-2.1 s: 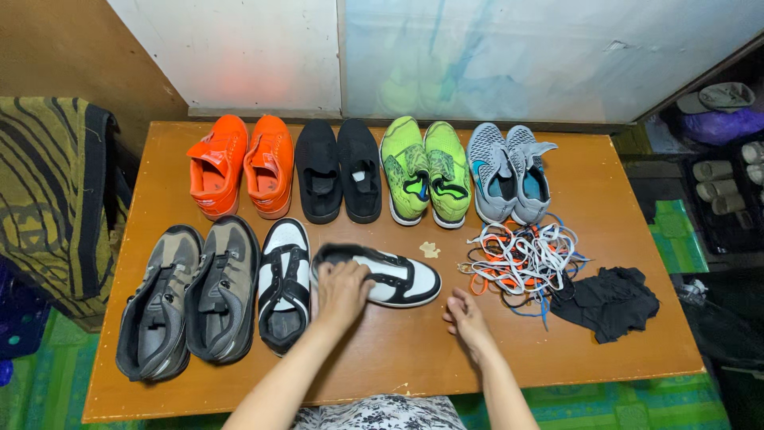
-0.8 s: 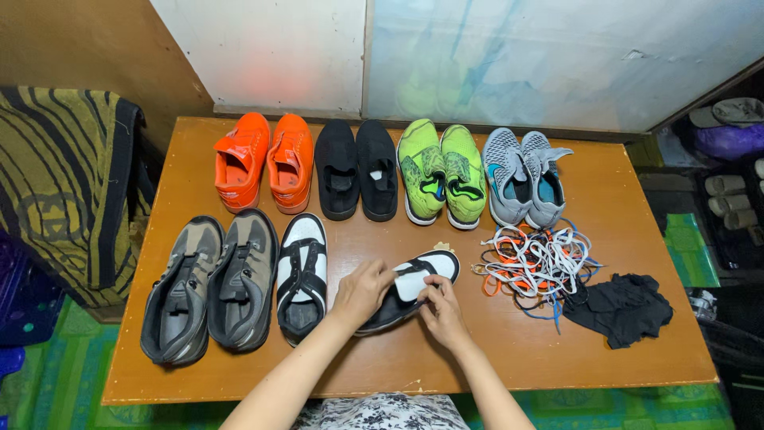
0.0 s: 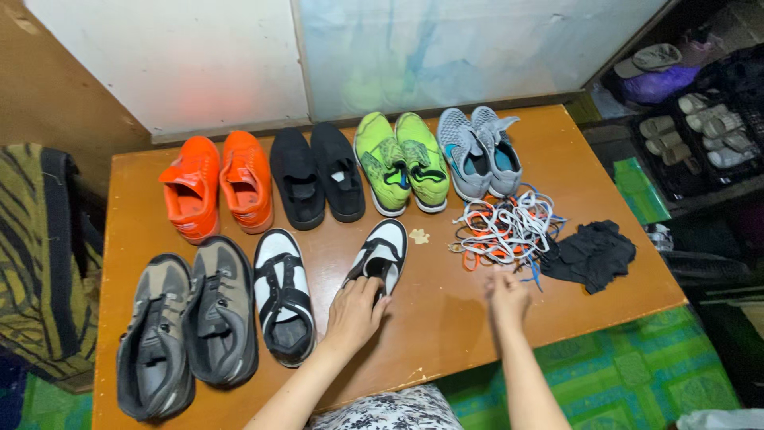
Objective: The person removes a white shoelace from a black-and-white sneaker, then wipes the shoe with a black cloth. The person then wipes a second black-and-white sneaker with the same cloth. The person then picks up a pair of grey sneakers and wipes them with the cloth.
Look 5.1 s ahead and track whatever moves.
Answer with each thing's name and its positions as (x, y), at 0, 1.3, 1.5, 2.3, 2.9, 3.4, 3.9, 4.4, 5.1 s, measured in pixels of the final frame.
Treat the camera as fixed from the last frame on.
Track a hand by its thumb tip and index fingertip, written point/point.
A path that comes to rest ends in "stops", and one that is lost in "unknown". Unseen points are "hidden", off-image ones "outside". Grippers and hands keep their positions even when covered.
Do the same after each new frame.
black-and-white sneaker: (375, 268) (387, 277) (384, 277) (375, 273) (372, 281) (386, 284) (396, 299) (400, 299) (402, 301)
black cloth: (590, 254) (588, 251) (411, 252) (393, 263) (399, 256) (433, 254) (406, 277) (452, 275) (482, 294)
left hand: (384, 297)/(379, 286) (389, 310)/(380, 307) (389, 329)/(374, 324) (383, 326)/(371, 322) (382, 333)/(370, 324) (376, 332)/(372, 329) (375, 323)/(369, 314) (377, 318)/(372, 313) (380, 318)/(375, 305)
right hand: (496, 269)/(488, 277) (585, 259)/(618, 238) (422, 278)/(419, 253) (399, 301)/(395, 278) (400, 282)/(402, 259) (435, 247)/(445, 238) (399, 296)/(390, 278) (454, 282)/(448, 268) (489, 294)/(484, 285)

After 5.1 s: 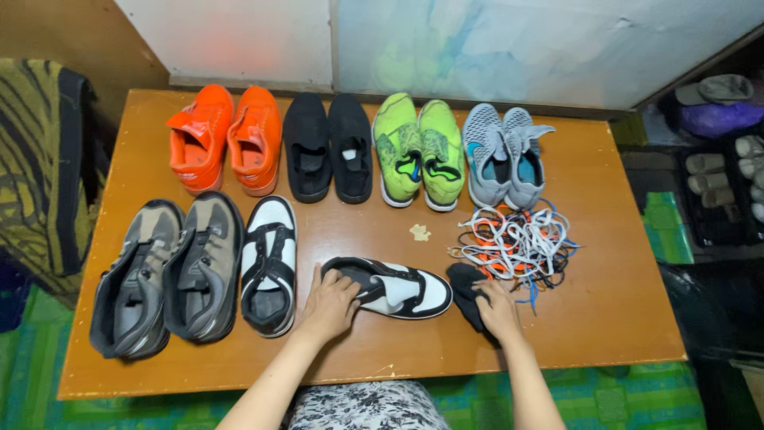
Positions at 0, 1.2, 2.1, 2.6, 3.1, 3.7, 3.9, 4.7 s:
black-and-white sneaker: (387, 288) (381, 282) (377, 282) (376, 285) (371, 287) (377, 280) (370, 275) (372, 268)
black cloth: (469, 295) (391, 273) (382, 268) (414, 267) (423, 272) (478, 274) (401, 271) (381, 283)
left hand: (361, 301)/(359, 287) (362, 268)/(363, 272) (367, 279)/(362, 270) (365, 278)/(362, 276) (330, 276)/(322, 260) (350, 282)/(350, 277) (334, 259)/(333, 266) (332, 267)/(324, 271)
right hand: (479, 295)/(475, 285) (392, 315)/(390, 294) (382, 297)/(379, 283) (414, 284)/(412, 272) (424, 293)/(425, 277) (495, 278)/(499, 260) (409, 296)/(406, 276) (372, 313)/(366, 294)

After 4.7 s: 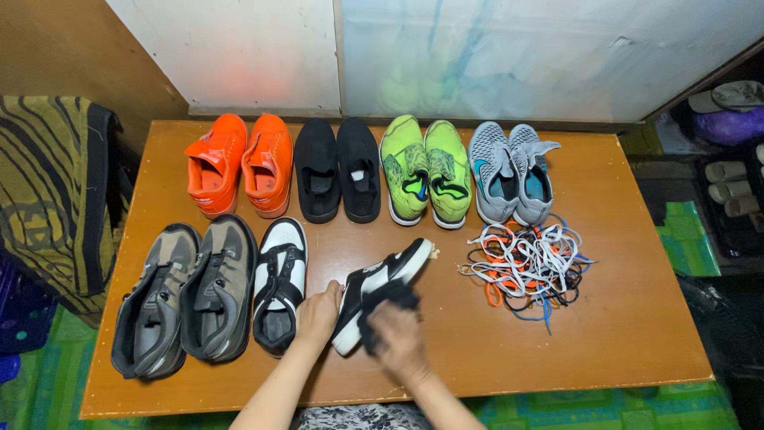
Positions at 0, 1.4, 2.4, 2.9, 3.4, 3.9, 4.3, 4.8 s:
black-and-white sneaker: (380, 290) (366, 306) (377, 303) (392, 310) (367, 289) (372, 277) stops
black cloth: (388, 306) (388, 267) (378, 277) (440, 261) (491, 296) (429, 305) (426, 293) (440, 319)
left hand: (340, 290)/(333, 294) (340, 298)/(336, 300) (342, 300)/(338, 296) (379, 348)/(370, 334) (390, 312)/(382, 307) (398, 317)/(410, 297) (415, 316)/(411, 299) (416, 342)/(414, 316)
right hand: (380, 336)/(374, 317) (373, 311)/(355, 293) (367, 330)/(355, 307) (453, 253)/(461, 244) (514, 297)/(516, 280) (422, 310)/(428, 296) (425, 296)/(423, 289) (432, 334)/(436, 323)

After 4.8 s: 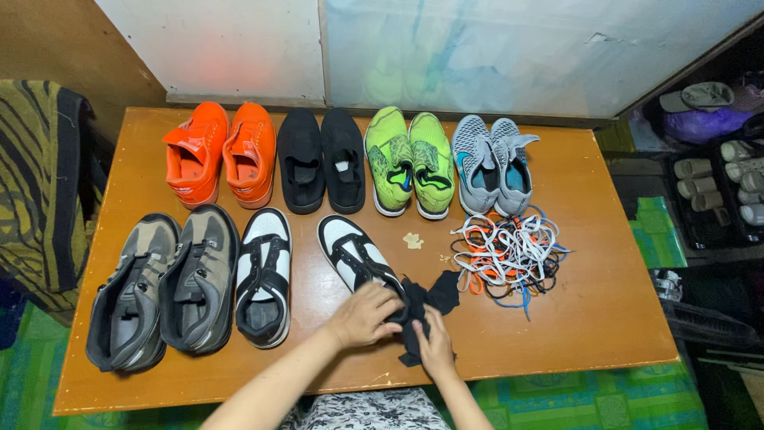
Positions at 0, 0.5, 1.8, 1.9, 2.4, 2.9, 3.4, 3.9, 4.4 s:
black-and-white sneaker: (361, 263) (358, 280) (338, 282) (336, 280) (353, 259) (355, 259) (350, 262) (353, 259) (347, 256)
black cloth: (425, 308) (464, 288) (383, 249) (376, 247) (405, 232) (398, 230) (393, 247) (412, 229) (405, 232)
left hand: (401, 330)/(399, 304) (391, 285)/(376, 279) (354, 279)/(348, 245) (350, 277)/(343, 235) (356, 283)/(344, 233) (360, 282)/(345, 235) (357, 285)/(344, 238) (352, 257)/(341, 235) (348, 252)/(335, 233)
right hand: (417, 323)/(421, 312) (490, 287)/(479, 277) (360, 293)/(362, 266) (351, 288)/(354, 256) (393, 234)/(414, 223) (398, 214)/(405, 212) (364, 273)/(384, 251) (401, 233)/(416, 223) (379, 242)/(399, 227)

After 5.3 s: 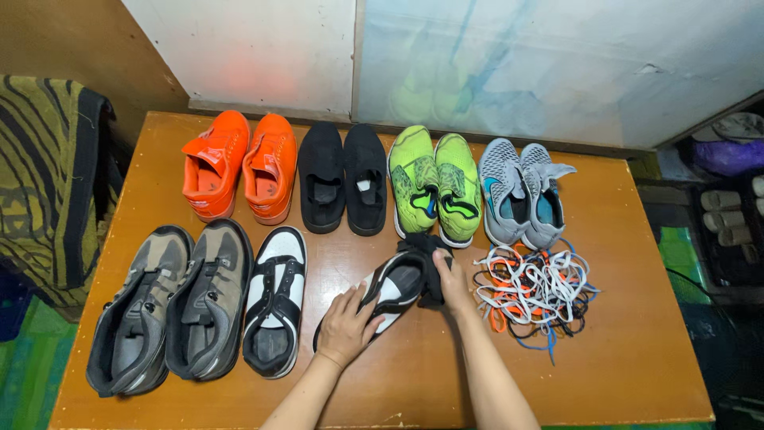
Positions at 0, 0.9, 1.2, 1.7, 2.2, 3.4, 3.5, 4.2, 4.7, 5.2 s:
black-and-white sneaker: (380, 295) (381, 299) (377, 306) (379, 298) (372, 303) (369, 290) (369, 306) (389, 332) (504, 291) (654, 240)
black cloth: (426, 263) (397, 336) (418, 329) (364, 326) (370, 338) (433, 328) stops
left hand: (382, 317)/(375, 294) (381, 316)/(373, 298) (334, 318)/(343, 305) (337, 357)/(316, 328) (340, 369)/(315, 323) (356, 335)/(340, 310) (337, 344)/(359, 337) (321, 398)/(342, 324) (307, 343)/(280, 327) (302, 344)/(308, 319)
right hand: (438, 253)/(428, 254) (396, 332)/(399, 325) (440, 323)/(429, 317) (331, 362)/(329, 342) (367, 346)/(369, 346) (438, 333)/(442, 324) (435, 334)/(446, 320) (455, 334)/(456, 290) (544, 328)/(578, 318) (659, 257)/(695, 279)

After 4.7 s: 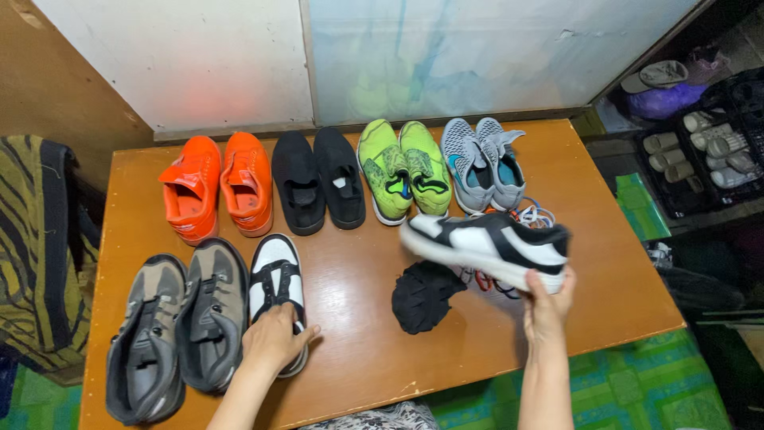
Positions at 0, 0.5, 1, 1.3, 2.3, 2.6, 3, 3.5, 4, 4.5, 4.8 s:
black-and-white sneaker: (489, 248) (607, 182) (573, 150) (569, 157) stops
black-and-white sneaker: (277, 299) (285, 293) (317, 295) (327, 291) (332, 295) (334, 299) (330, 307) (336, 303) (321, 304) (311, 307) (316, 310)
black cloth: (426, 295) (426, 295) (426, 295) (426, 295) (400, 261) (335, 283) (353, 267) (405, 261) (364, 296) (326, 284) (307, 287)
left hand: (320, 330)/(291, 321) (315, 334)/(316, 310) (350, 331)/(355, 306) (345, 336)/(353, 312) (316, 292)/(299, 282) (320, 302)/(309, 281) (325, 302)/(317, 285) (325, 307)/(318, 290) (325, 317)/(327, 310) (326, 329)/(326, 327) (321, 327)/(325, 329)
right hand: (529, 273)/(557, 259) (614, 196)/(646, 209) (574, 173)/(607, 167) (542, 196)/(557, 188) (416, 255)/(408, 236) (327, 306)/(331, 283) (348, 263)/(354, 247) (415, 238)/(423, 231) (356, 308)/(344, 284) (274, 304)/(260, 292) (288, 313)/(268, 309)

